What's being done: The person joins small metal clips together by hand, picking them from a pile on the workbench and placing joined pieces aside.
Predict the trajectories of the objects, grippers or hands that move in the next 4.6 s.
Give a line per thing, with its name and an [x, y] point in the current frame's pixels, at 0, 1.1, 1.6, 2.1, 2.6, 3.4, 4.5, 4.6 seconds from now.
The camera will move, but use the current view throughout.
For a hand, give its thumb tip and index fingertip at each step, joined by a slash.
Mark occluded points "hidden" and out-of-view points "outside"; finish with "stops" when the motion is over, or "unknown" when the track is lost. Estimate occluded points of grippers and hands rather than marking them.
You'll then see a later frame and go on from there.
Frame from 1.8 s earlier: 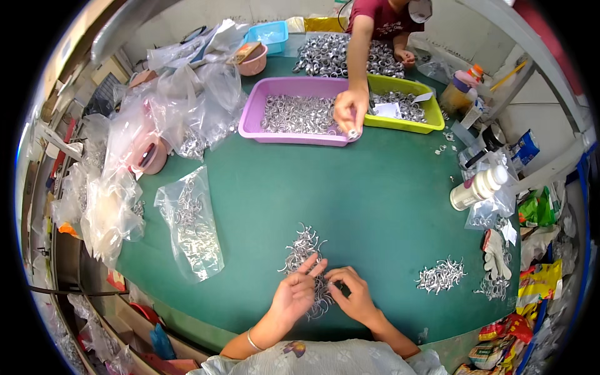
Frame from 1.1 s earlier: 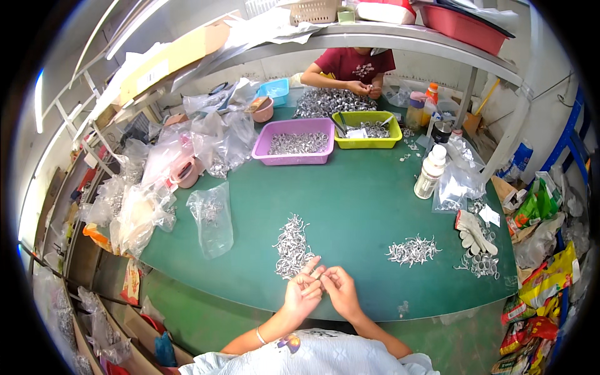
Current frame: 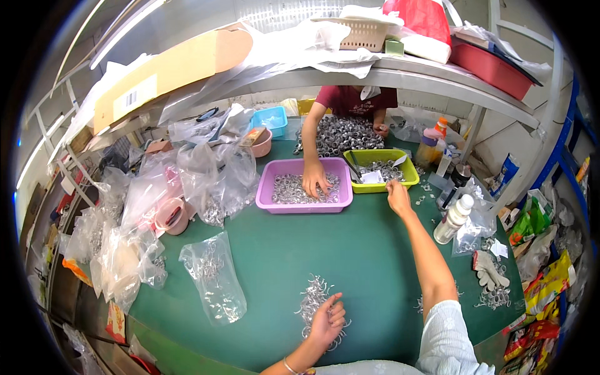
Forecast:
lime green plastic basket: [380, 170] [380, 176] [384, 184] [375, 189] stops
curved silver metal clip: hidden hidden hidden hidden [362, 330] [369, 348] hidden hidden
left hand: [332, 297]/[340, 295] [338, 304]/[345, 300] [339, 304]/[346, 301] [342, 299]/[345, 293] [359, 335]/[362, 329] [356, 346]/[364, 338] [339, 335]/[343, 326] [336, 331]/[335, 321]
right hand: [390, 187]/[389, 187] [399, 186]/[398, 186] [407, 194]/[404, 194] [374, 253]/[372, 247] [367, 330]/[366, 328] [374, 352]/[378, 348] [345, 289]/[346, 288] [350, 299]/[349, 296]

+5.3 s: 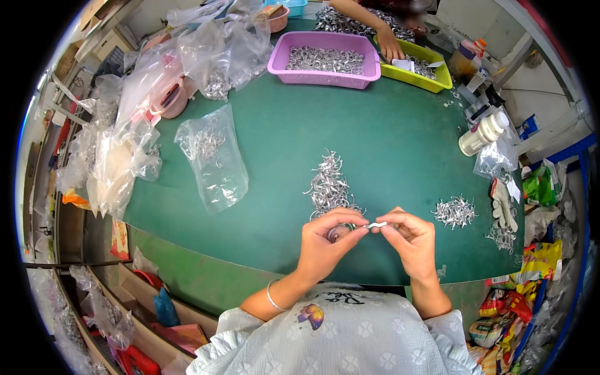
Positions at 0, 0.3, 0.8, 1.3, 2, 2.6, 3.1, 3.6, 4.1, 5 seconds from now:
curved silver metal clip: hidden hidden hidden hidden [362, 199] [366, 204] [390, 234] [387, 226] [392, 221] hidden
left hand: [361, 231]/[363, 223] [363, 234]/[365, 224] [324, 208]/[337, 204] [327, 216]/[338, 213] [338, 215]/[344, 208] [356, 216]/[358, 212] [373, 238]/[376, 237] [372, 233]/[375, 223] [373, 225]/[377, 216] [350, 221]/[355, 215]
right hand: [383, 228]/[378, 220] [385, 228]/[380, 223] [355, 91]/[355, 87] [347, 175]/[342, 164] [369, 204]/[368, 201] [452, 238]/[465, 220] [416, 238]/[413, 223] [392, 228]/[391, 220] [396, 225]/[397, 218] [373, 190]/[374, 187]

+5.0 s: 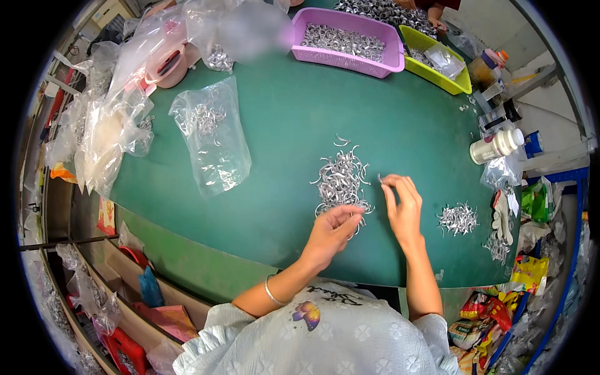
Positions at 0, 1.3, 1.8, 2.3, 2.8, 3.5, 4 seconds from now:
curved silver metal clip: [380, 179] [398, 244] [394, 242] hidden hidden hidden hidden
curved silver metal clip: hidden hidden hidden hidden hidden [368, 215] [374, 230]
left hand: [359, 219]/[364, 213] [382, 246]/[385, 236] [378, 244]/[382, 234] [355, 46]/[358, 45] [342, 158]/[354, 156] [356, 225]/[356, 208] [361, 233]/[361, 225]
right hand: [385, 187]/[387, 184] [401, 247]/[399, 238] [396, 245]/[398, 236] [352, 210]/[356, 187] [358, 206]/[358, 201] [375, 215]/[373, 214] [378, 238]/[379, 227]

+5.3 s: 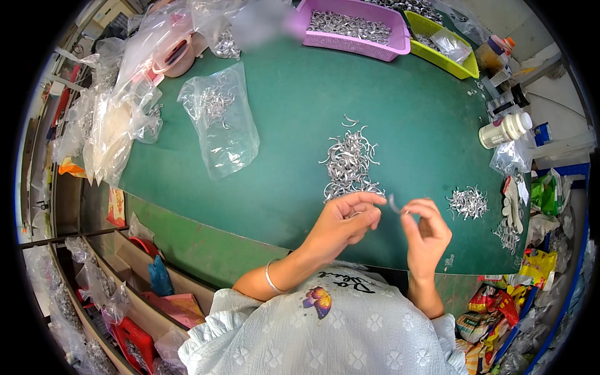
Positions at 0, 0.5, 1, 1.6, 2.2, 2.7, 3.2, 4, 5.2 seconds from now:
curved silver metal clip: hidden hidden [379, 200] [395, 220] hidden hidden hidden hidden hidden
curved silver metal clip: hidden hidden hidden hidden hidden hidden [373, 181] [395, 196] [404, 213]
left hand: [374, 210]/[382, 205] [343, 191]/[351, 186] [367, 203]/[369, 194] [379, 230]/[381, 221] [330, 190]/[340, 177] [336, 197]/[345, 185] [363, 194]/[366, 178] [382, 201]/[385, 190] [385, 212]/[389, 205]
right hand: [399, 216]/[405, 209] [404, 183]/[407, 174] [392, 203]/[392, 198] [401, 222]/[407, 206] [443, 198]/[449, 191] [375, 161]/[379, 154] [378, 182]/[378, 177] [403, 200]/[401, 190] [411, 214]/[405, 207]

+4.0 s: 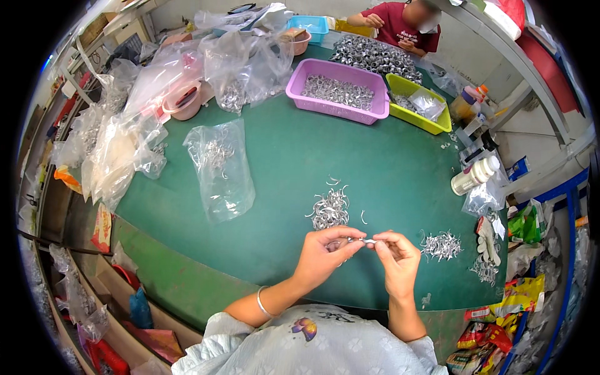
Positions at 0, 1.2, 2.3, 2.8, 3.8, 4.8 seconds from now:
curved silver metal clip: [369, 241] [376, 253] hidden hidden hidden hidden
curved silver metal clip: hidden hidden hidden [363, 244] [370, 264] [372, 266]
left hand: [358, 246]/[361, 237] [360, 254]/[364, 248] [341, 118]/[348, 117] [349, 247]/[352, 236] [354, 270]/[359, 262] [355, 278]/[367, 274]
right hand: [376, 244]/[374, 236] [382, 254]/[377, 249] [350, 242]/[353, 234] [365, 242]/[366, 237] [372, 266]/[374, 257] [376, 267]/[375, 257]

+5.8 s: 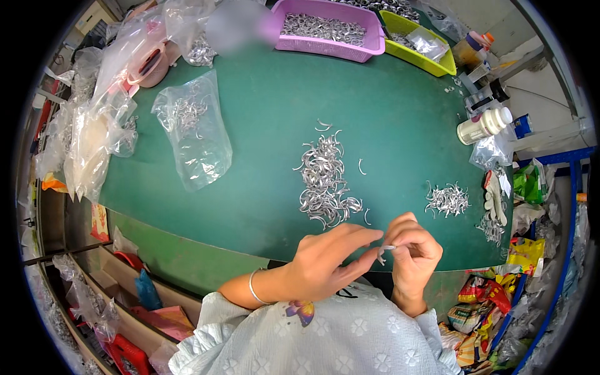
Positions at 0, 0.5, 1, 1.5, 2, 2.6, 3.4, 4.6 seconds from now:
curved silver metal clip: [387, 247] [388, 243] [383, 239] [377, 231] [374, 182] hidden hidden hidden
curved silver metal clip: [366, 217] [366, 217] [366, 217] [366, 217] [366, 217] [366, 217] [373, 230] [381, 243]
left hand: [368, 248]/[376, 237] [369, 249]/[377, 243] [369, 245]/[376, 239] [368, 234]/[374, 229] [368, 175]/[366, 174] [358, 150]/[362, 149] [363, 222]/[369, 218] [371, 242]/[377, 236]
right hand: [388, 246]/[392, 241] [387, 243]/[392, 235] [381, 242]/[384, 231] [377, 235]/[378, 224] [373, 204]/[377, 183] [371, 226]/[377, 220] [385, 238]/[386, 231] [389, 251]/[397, 243]

